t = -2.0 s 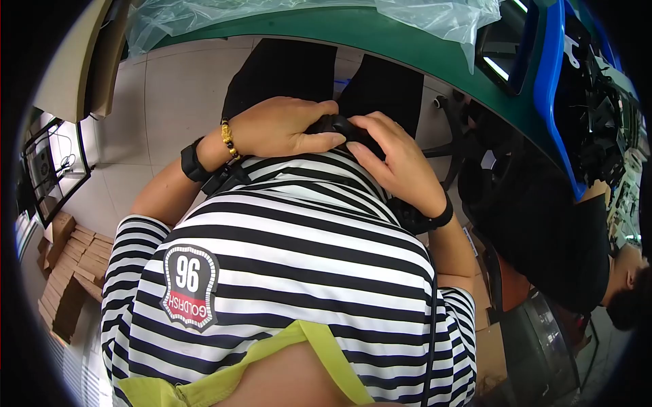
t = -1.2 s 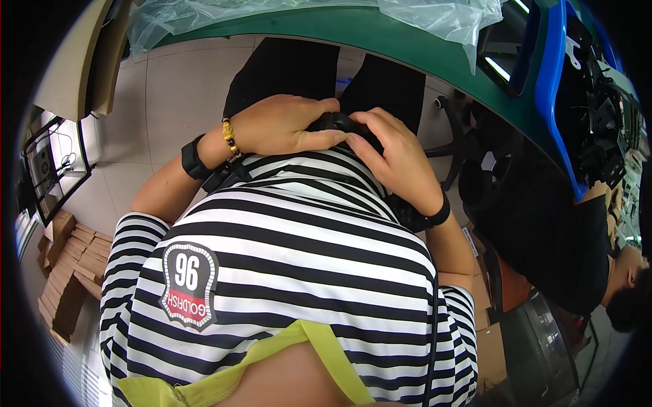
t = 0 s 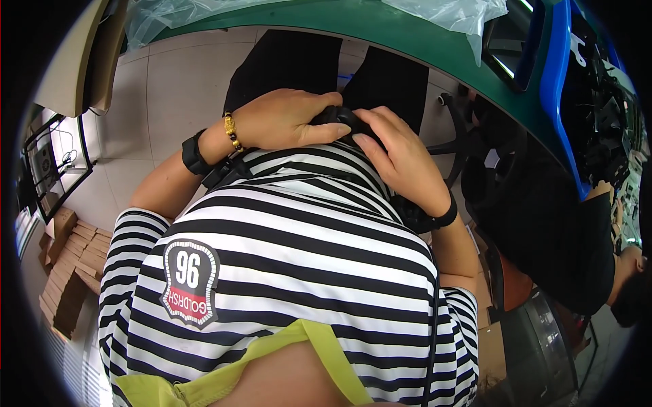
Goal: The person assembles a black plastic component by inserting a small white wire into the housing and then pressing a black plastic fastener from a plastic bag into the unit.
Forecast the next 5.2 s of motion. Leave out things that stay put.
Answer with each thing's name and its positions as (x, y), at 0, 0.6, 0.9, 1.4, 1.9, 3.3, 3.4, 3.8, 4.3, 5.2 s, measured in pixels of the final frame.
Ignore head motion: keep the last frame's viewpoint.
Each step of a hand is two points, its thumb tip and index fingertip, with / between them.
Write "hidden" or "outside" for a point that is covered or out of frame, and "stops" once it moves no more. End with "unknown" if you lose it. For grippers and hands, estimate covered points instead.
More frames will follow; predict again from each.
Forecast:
black plastic housing with white wire: (343, 120) (341, 120) (335, 121) (348, 136) (321, 154) (292, 149) (303, 156) (475, 84) hidden hidden
left hand: (342, 132)/(332, 114) (339, 130)/(328, 111) (335, 134)/(323, 113) (351, 150)/(338, 129) (319, 174)/(312, 148) (278, 164)/(279, 140) (292, 165)/(293, 144) (227, 186)/(245, 164) (188, 69)/(181, 60) (208, 61)/(208, 52)
right hand: (357, 140)/(357, 119) (353, 136)/(355, 117) (346, 137)/(347, 118) (359, 151)/(361, 133) (331, 174)/(334, 157) (286, 171)/(294, 146) (295, 179)/(303, 150) (510, 120)/(517, 30) unknown

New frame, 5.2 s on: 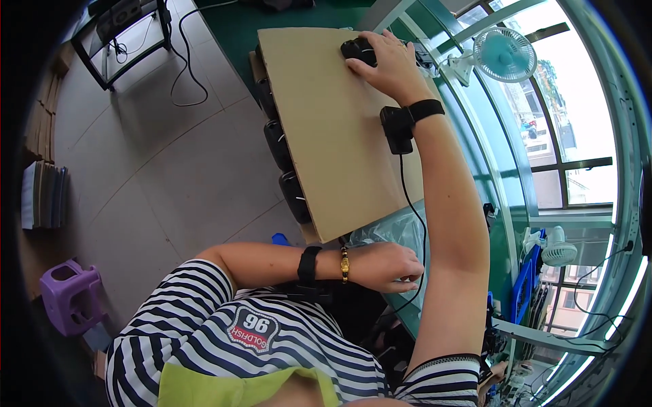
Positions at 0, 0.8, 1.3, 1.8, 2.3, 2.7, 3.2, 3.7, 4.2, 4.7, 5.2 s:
black plastic housing with white wire: (360, 52) (442, 292) (397, 330) (395, 308) (412, 307) (404, 310) (396, 316) (380, 320) (366, 320) (357, 319) (354, 316)
black metal mounting bracket: hidden hidden hidden (482, 303) (445, 345) (413, 330) (407, 335) (380, 332) (367, 332) (358, 334) hidden
black knob screw fastener: hidden hidden hidden hidden hidden hidden hidden (439, 291) (410, 309) (374, 328) (364, 324)
left hand: (414, 288)/(406, 278) (412, 305)/(439, 267) (378, 334)/(390, 313) (402, 306)/(402, 294) (418, 303)/(419, 294) (409, 310)/(410, 296) (407, 311)/(403, 302) (384, 327)/(381, 310) (368, 330)/(371, 313) (358, 332)/(360, 315) (353, 334)/(358, 318)
right hand: (352, 61)/(368, 35) (434, 306)/(452, 272) (418, 344)/(431, 323) (479, 304)/(490, 295) (431, 346)/(467, 327) (395, 334)/(427, 318) (399, 346)/(430, 331) (438, 294)/(441, 288) (435, 343)/(442, 338) (373, 333)/(381, 324) (366, 330)/(371, 323)

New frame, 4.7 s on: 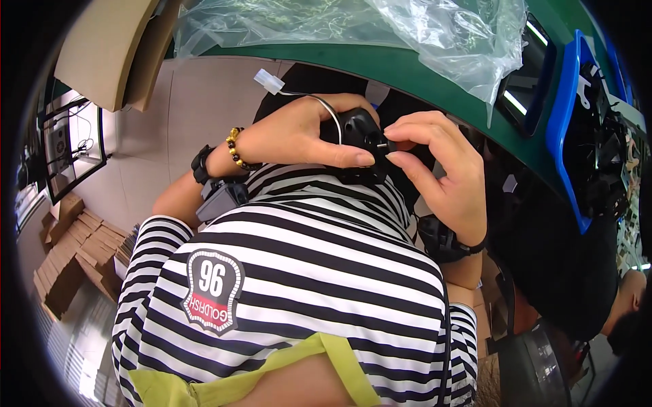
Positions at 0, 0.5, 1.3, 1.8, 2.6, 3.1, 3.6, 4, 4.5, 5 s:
black plastic housing with white wire: (361, 140) (351, 139) (349, 131) (345, 112) (332, 126) (329, 123) (346, 128) (349, 139) (352, 145) (349, 150)
black knob screw fastener: (389, 146) (369, 146) hidden hidden hidden hidden hidden hidden hidden hidden
left hand: (364, 165)/(371, 130) (361, 171)/(368, 136) (356, 167)/(362, 125) (357, 147)/(363, 105) (342, 153)/(348, 124) (336, 151)/(343, 121) (352, 160)/(357, 130) (350, 169)/(351, 141) (352, 177)/(353, 148) (349, 182)/(355, 153)
right hand: (396, 155)/(395, 133) (382, 153)/(378, 139) (358, 132)/(379, 131) (357, 119)/(373, 114) (343, 135)/(355, 131) (336, 125)/(356, 145) (351, 141)/(364, 134) (355, 159)/(367, 152) (356, 165)/(371, 160) (356, 169)/(371, 164)

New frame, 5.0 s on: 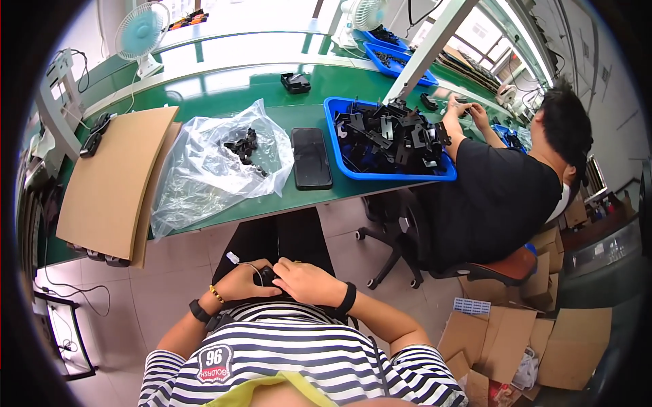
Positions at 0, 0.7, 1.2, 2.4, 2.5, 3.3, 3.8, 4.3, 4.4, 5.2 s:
black plastic housing with white wire: (266, 277) (261, 278) (251, 270) (257, 259) (258, 259) (266, 259) stops
left hand: (277, 295)/(272, 278) (277, 293)/(270, 277) (268, 286)/(261, 271) (267, 267)/(265, 252) (268, 271)/(266, 256) (280, 274)/(276, 256) (278, 275)/(274, 261) (278, 273)/(273, 259) (278, 276)/(273, 262) (284, 273)/(277, 259)
right hand: (273, 282)/(281, 275) (274, 284)/(281, 277) (260, 275)/(267, 265) (260, 259)/(262, 250) (261, 259)/(264, 251) (267, 259)/(275, 253) (270, 264)/(277, 256) (267, 262)/(275, 255) (268, 263)/(276, 256) (273, 262)/(279, 255)

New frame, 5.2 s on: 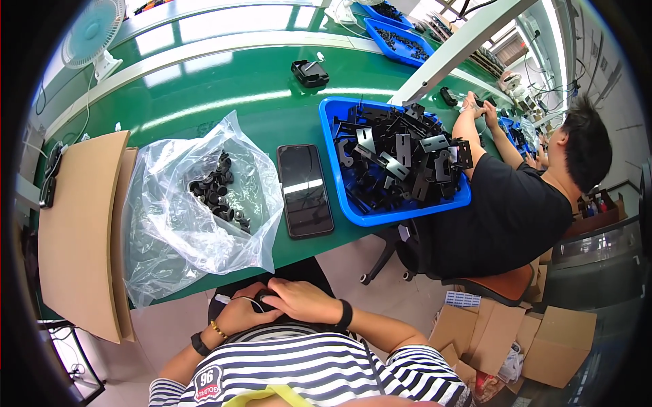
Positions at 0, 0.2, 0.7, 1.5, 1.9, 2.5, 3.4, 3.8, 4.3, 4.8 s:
black plastic housing with white wire: (264, 299) (263, 296) (268, 300) (266, 303) (266, 301) (264, 300) (265, 302) (267, 300) (272, 302) (290, 273)
left hand: (281, 314)/(270, 293) (282, 313)/(270, 293) (281, 314)/(271, 295) (280, 318)/(270, 297) (279, 317)/(270, 297) (280, 315)/(270, 296) (282, 317)/(271, 299) (281, 315)/(269, 294) (281, 317)/(272, 276) (270, 302)/(267, 278)
right hand: (267, 302)/(273, 290) (268, 301)/(273, 289) (271, 304)/(275, 291) (272, 306)/(277, 293) (273, 306)/(277, 294) (269, 304)/(274, 293) (270, 306)/(274, 294) (271, 306)/(277, 294) (281, 309)/(276, 289) (298, 287)/(299, 268)

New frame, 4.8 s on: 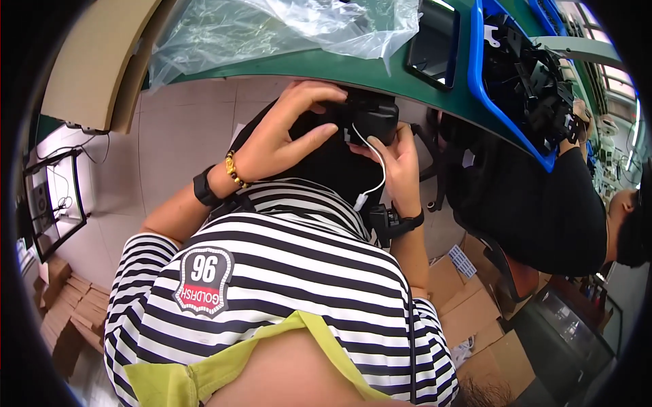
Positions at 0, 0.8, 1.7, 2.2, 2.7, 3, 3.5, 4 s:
black plastic housing with white wire: (369, 117) (320, 149) (321, 158) (326, 152) (321, 153) (323, 150) (317, 163) (313, 162)
black knob screw fastener: hidden hidden (381, 70) (349, 149) (337, 152) hidden hidden hidden
left hand: (333, 136)/(346, 104) (322, 149)/(334, 141) (323, 162)/(327, 151) (333, 158)/(337, 145) (326, 159)/(330, 147) (326, 156)/(331, 146) (317, 166)/(328, 154) (315, 166)/(324, 157)
right hand: (365, 139)/(374, 122) (391, 108)/(392, 108) (387, 70)/(386, 49) (357, 155)/(351, 140) (345, 159)/(340, 145) (335, 158)/(345, 148) (327, 173)/(344, 160) (324, 173)/(336, 158)

